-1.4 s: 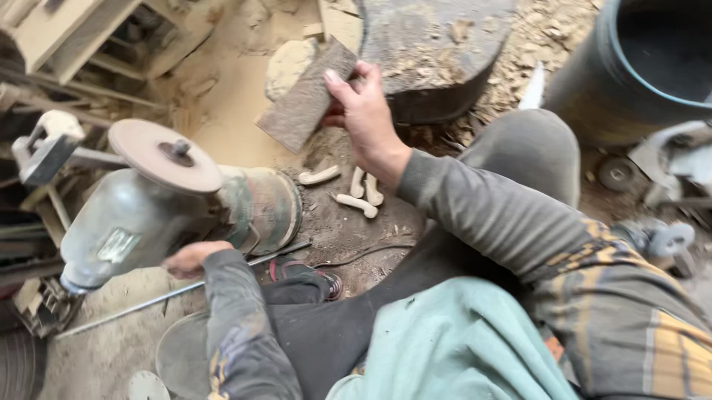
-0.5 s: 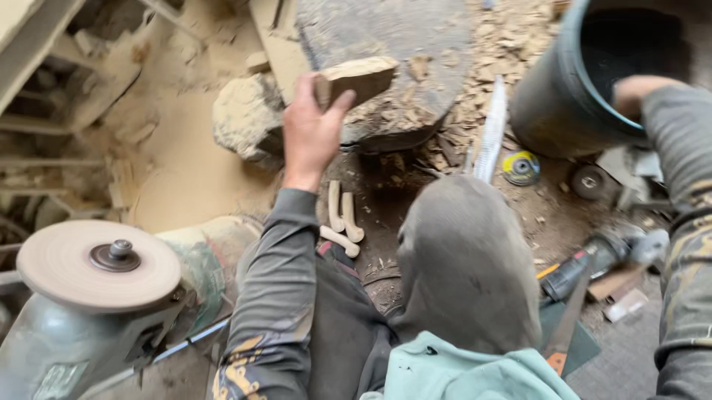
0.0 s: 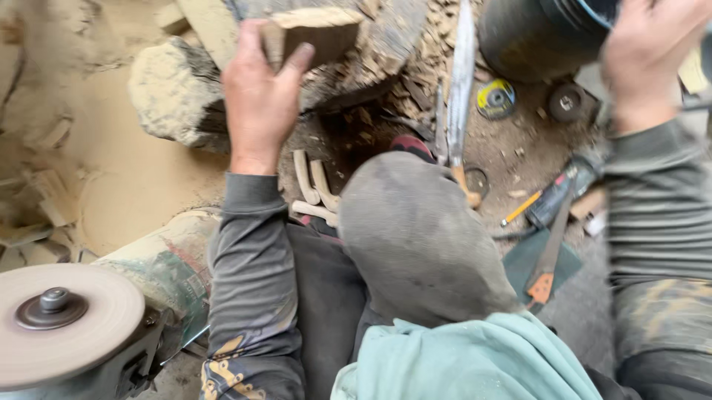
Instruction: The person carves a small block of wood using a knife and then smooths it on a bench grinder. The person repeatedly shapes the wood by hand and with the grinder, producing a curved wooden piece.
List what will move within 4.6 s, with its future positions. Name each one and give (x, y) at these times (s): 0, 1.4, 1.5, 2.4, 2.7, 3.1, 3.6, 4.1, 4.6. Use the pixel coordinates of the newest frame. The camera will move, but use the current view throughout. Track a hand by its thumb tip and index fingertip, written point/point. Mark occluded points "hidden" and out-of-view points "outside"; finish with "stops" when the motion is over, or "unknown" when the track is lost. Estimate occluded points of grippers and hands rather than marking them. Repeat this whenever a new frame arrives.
wooden block: (311, 36) (321, 61) (322, 57) (326, 67) (328, 68) (326, 66) (319, 71) (322, 67) (326, 61)
machete with wooden handle: (459, 102) (619, 59) (460, 24) (353, 48) (378, 31) (362, 36) (335, 42) (377, 41) (436, 16)
left hand: (303, 42)/(275, 32) (328, 69)/(286, 43) (333, 70)/(301, 51) (324, 87)/(298, 60) (324, 89)/(299, 68) (314, 98)/(298, 76) (324, 84)/(290, 63) (317, 87)/(294, 70) (320, 84)/(295, 72)
right hand: outside (570, 158)/(592, 154) (415, 126)/(438, 128) (378, 138)/(389, 134) (380, 149)/(401, 148) (392, 143)/(399, 132) (365, 140)/(369, 134) (376, 125)/(395, 134) (389, 129)/(411, 138)

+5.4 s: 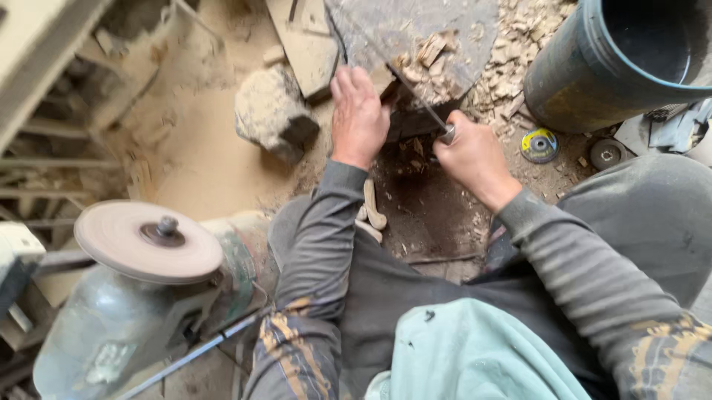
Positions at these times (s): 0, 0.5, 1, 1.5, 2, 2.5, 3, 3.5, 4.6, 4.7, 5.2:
wooden block: (384, 83) (387, 94) (381, 93) (378, 94) (380, 91) (371, 93) (380, 95) (371, 103) (378, 106) (383, 102) (378, 113)
machete with wooden handle: (398, 73) (436, 60) (399, 63) (381, 72) (408, 58) (393, 73) (409, 74) (378, 86) (405, 95) (403, 82) (378, 91)
left hand: (379, 107)/(366, 85) (376, 109)/(363, 88) (376, 115)/(354, 96) (370, 115)/(355, 93) (373, 119)/(346, 97) (363, 121)/(349, 97) (373, 114)/(355, 91) (366, 123)/(353, 92) (372, 124)/(358, 95) (368, 127)/(358, 101) (368, 126)/(362, 101)
right hand: (437, 141)/(443, 135) (440, 129)/(456, 132) (427, 140)/(444, 142) (424, 147)/(437, 144) (440, 138)/(446, 132) (431, 146)/(439, 140) (434, 153)/(441, 144) (420, 160)/(422, 154) (434, 160)/(444, 160) (432, 163)/(439, 160) (420, 166)/(418, 159)

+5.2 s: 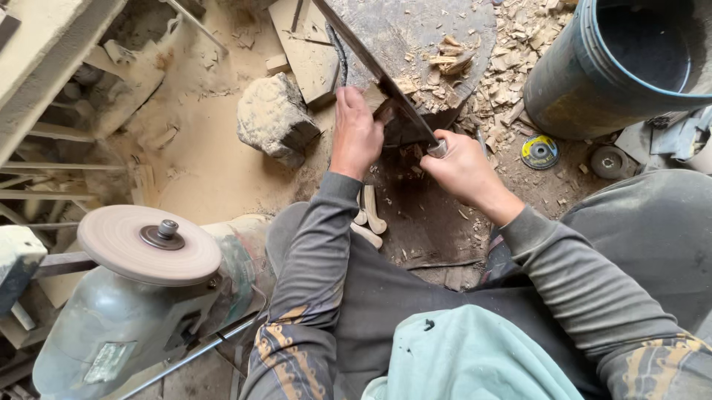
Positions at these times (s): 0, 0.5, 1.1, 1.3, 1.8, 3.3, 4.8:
wooden block: (380, 100) (389, 84) (387, 83) (379, 76) (376, 86) (381, 77) (386, 78)
machete with wooden handle: (380, 76) (389, 75) (386, 69) (390, 54) (363, 76) (388, 53) (374, 54)
left hand: (371, 114)/(364, 88) (375, 109)/(364, 86) (383, 102)/(362, 85) (373, 103)/(360, 84) (387, 96)/(368, 85) (376, 97)/(362, 67) (375, 105)/(360, 77)
right hand: (423, 152)/(420, 146) (424, 140)/(434, 137) (424, 138)/(433, 139) (427, 143)/(427, 136) (418, 143)/(422, 135) (425, 139)/(432, 138) (427, 140)/(440, 141)

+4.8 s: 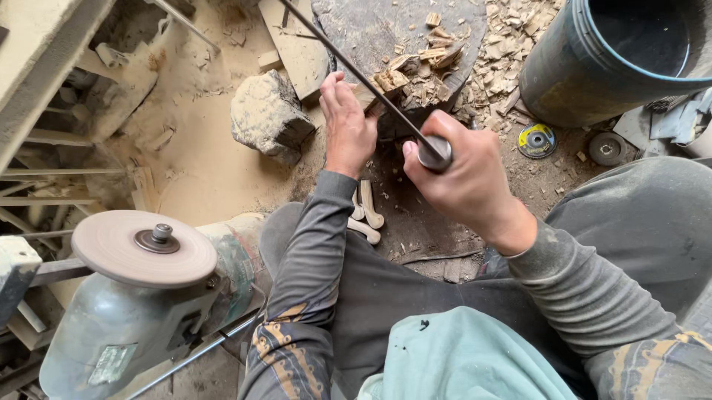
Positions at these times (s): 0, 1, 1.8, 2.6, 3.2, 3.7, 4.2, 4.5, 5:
wooden block: (376, 91) (365, 96) (378, 96) (406, 125) (399, 122) (376, 116) stops
machete with wooden handle: (358, 73) (377, 70) (312, 92) (412, 81) (405, 80) (402, 82) (392, 94) (382, 96) (376, 98)
left hand: (366, 118)/(350, 92) (359, 126)/(343, 96) (370, 121)/(348, 97) (413, 169)/(407, 136) (403, 136)/(402, 130) (391, 121)/(367, 99) (385, 115)/(362, 102) (380, 124)/(359, 111) (382, 125)/(362, 110)
right hand: (414, 154)/(427, 155) (410, 153)/(414, 145) (408, 161)/(422, 156) (430, 147)/(433, 152) (427, 158)/(433, 154) (429, 163)/(436, 157) (421, 171)/(432, 167) (416, 171)/(426, 164) (415, 178)/(421, 176)

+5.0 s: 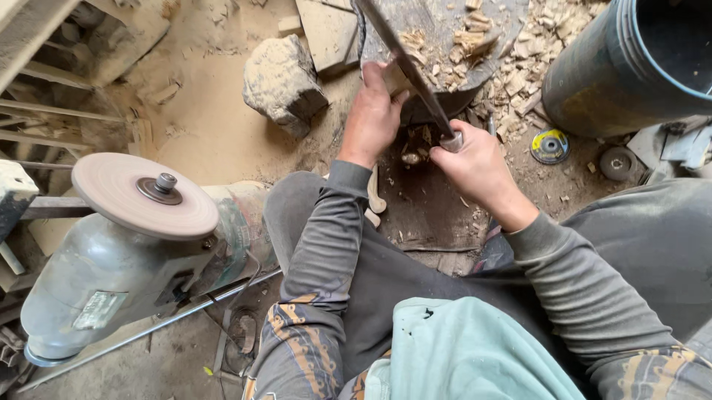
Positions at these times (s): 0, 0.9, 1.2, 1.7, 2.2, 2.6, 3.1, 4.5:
wooden block: (398, 78) (402, 86) (398, 84) (407, 80) (402, 79) (396, 80) (394, 82) (389, 89)
machete with wooden handle: (405, 62) (406, 68) (391, 68) (410, 65) (403, 58) (394, 58) (395, 67) (426, 60)
left hand: (404, 94)/(385, 75) (392, 101)/(383, 75) (405, 91)/(382, 72) (397, 95)/(382, 73) (396, 95)/(379, 74) (394, 100)/(375, 81) (382, 110)/(368, 84) (385, 99)/(361, 88)
right hand: (434, 155)/(440, 154) (442, 156)/(458, 155) (437, 147)/(445, 140) (439, 141)/(452, 137) (445, 144)/(462, 149) (432, 161)/(443, 156) (433, 159)/(440, 151) (444, 140)/(455, 134)

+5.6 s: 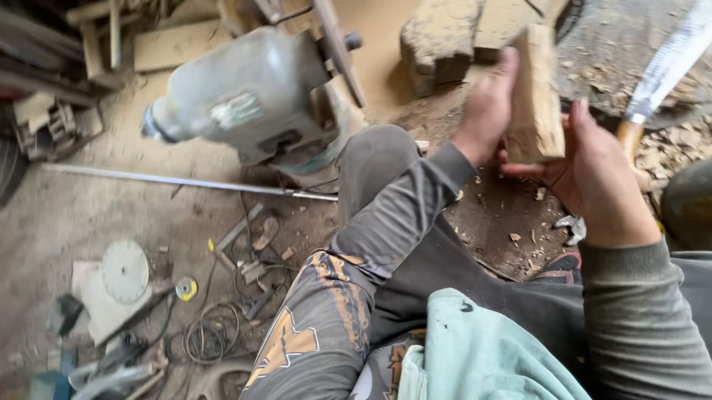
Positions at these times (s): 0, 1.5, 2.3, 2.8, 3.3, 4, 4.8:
wooden block: (534, 96) (477, 27) (483, 71) (462, 75) (438, 79) (427, 86) (447, 81)
left hand: (506, 53)/(541, 71) (387, 162)/(382, 165) (476, 82)/(478, 64) (467, 76)/(460, 56) (440, 67)/(451, 64) (430, 81)/(443, 85) (468, 72)/(446, 58)
right hand: (582, 111)/(540, 114) (489, 14)/(476, 9) (550, 13)/(556, 9) (485, 104)/(486, 55) (447, 101)/(472, 65) (440, 106)/(465, 81) (469, 90)/(454, 58)

